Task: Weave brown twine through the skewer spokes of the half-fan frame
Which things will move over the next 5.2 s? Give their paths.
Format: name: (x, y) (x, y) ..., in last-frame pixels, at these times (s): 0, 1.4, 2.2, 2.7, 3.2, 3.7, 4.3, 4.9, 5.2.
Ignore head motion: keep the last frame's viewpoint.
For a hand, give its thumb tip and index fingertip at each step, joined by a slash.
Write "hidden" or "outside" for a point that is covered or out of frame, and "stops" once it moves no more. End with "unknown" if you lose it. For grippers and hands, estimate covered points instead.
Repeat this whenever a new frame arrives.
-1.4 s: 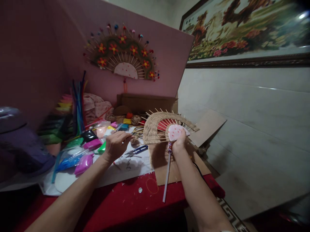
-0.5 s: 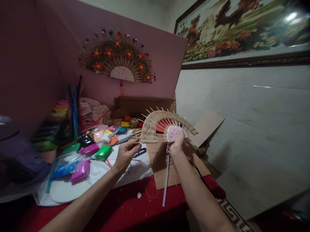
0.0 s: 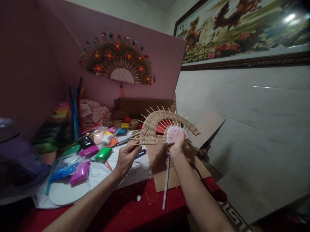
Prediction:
half-fan frame with skewer spokes: (166, 127) (158, 133) (155, 135) (155, 136) (154, 137) (152, 140) (153, 142) (152, 144) (152, 145)
brown twine strand: (138, 146) (130, 139) (130, 141) (129, 139) (129, 140) (126, 140) (125, 138) stops
left hand: (142, 146)/(143, 142) (130, 140)/(129, 140) (131, 141)/(130, 143) (129, 140)/(130, 140) (131, 141)/(131, 141) (126, 140)/(127, 140) stops
right hand: (182, 131)/(181, 131) (173, 130)/(170, 129) (170, 130)/(170, 130) (169, 130)/(168, 130) (169, 129)/(167, 129) (165, 131)/(166, 130) (165, 129)/(165, 129) (165, 129)/(163, 128) (163, 130)/(162, 128)

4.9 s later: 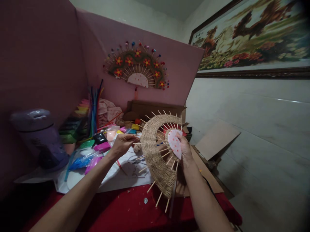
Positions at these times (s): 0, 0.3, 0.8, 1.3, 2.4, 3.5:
half-fan frame with skewer spokes: (162, 147) (161, 148) (159, 153) (160, 156) (160, 160) (160, 162)
brown twine strand: (137, 139) (137, 138) (135, 138) (134, 135) stops
left hand: (140, 140)/(140, 140) (139, 139)/(138, 139) (134, 137)/(132, 138) (132, 135)/(131, 136) (131, 134)/(130, 135) (135, 137)/(133, 138)
right hand: (175, 134)/(174, 132) (174, 135)/(172, 133) (170, 137)/(168, 136) (171, 138)/(166, 136) (168, 139)/(163, 138) (166, 140)/(160, 141)

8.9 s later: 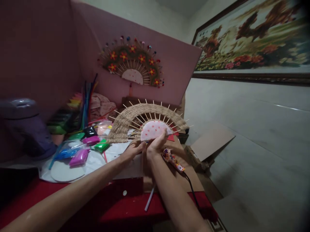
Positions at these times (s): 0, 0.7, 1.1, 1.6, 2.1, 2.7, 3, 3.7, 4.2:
half-fan frame with skewer spokes: (147, 122) (118, 111) (119, 117) (119, 121) (118, 118) (115, 118) (115, 118) (115, 118) (115, 116)
brown twine strand: hidden (145, 134) (147, 136) (149, 138) (146, 138) (145, 132) (147, 140) (146, 148) (146, 153)
left hand: (145, 141)/(150, 140) (110, 121)/(110, 115) (102, 121)/(106, 117) (99, 119)/(109, 117) (99, 120)/(106, 117) (97, 120)/(104, 117) (98, 121)/(103, 117) (100, 120)/(105, 117) (101, 121)/(107, 118)
right hand: (166, 129)/(164, 126) (146, 133)/(148, 133) unknown

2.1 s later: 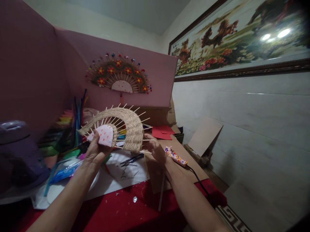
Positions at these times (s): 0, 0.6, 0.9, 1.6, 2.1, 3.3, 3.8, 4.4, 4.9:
half-fan frame with skewer spokes: (115, 127) (112, 127) (112, 127) (112, 127) (112, 124) (117, 128) (117, 129) (122, 132) (123, 134)
brown twine strand: (146, 139) (144, 132) (148, 140) (149, 147) (149, 153) (154, 151) (157, 148) (156, 148) (155, 146)
left hand: (96, 131)/(103, 127) (95, 132)/(100, 128) (95, 132)/(100, 128) (97, 132)/(102, 128) (99, 131)/(104, 128) (109, 134)/(106, 127) (109, 134)/(108, 128) (112, 135)/(111, 129) (112, 135)/(113, 129)
right hand: (145, 142)/(141, 138) (153, 137)/(148, 132) (148, 139)/(147, 138) (153, 150)/(149, 149) (152, 157)/(149, 156) (155, 155)/(152, 153) (162, 148)/(160, 148) (156, 149)/(155, 149) (155, 147)/(154, 147)

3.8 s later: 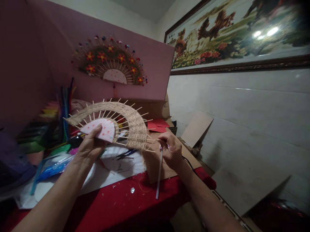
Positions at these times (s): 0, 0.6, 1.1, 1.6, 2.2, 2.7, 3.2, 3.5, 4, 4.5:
half-fan frame with skewer spokes: (110, 122) (116, 125) (118, 127) (118, 131) (119, 135) (120, 139) (120, 146) (120, 147) (119, 149) (111, 154)
brown twine strand: (155, 140) (153, 141) (152, 139) (154, 133) (152, 134) (152, 131) (151, 133) (151, 133) (149, 132) (151, 128)
right hand: (159, 140)/(157, 140) (153, 141)/(152, 141) (152, 139)/(151, 139) (158, 133)/(158, 134) (154, 133)/(153, 136) (153, 131)/(153, 133) (154, 131)/(154, 133) (153, 132)/(152, 134) (149, 131)/(148, 133) (153, 124)/(153, 126)

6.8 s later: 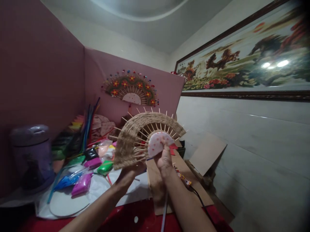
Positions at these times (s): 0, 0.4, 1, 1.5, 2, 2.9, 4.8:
half-fan frame with skewer spokes: (148, 135) (147, 148) (147, 165) (150, 162) (152, 156) (153, 154) (161, 149)
brown twine strand: hidden (131, 135) (124, 144) (125, 144) (128, 142) (130, 145) (135, 146)
left hand: (146, 166)/(144, 156) (132, 132)/(135, 131) (130, 145)/(130, 141) (128, 142)/(129, 143) (126, 142)/(127, 145) (131, 147)/(132, 150) (133, 146)/(134, 154)

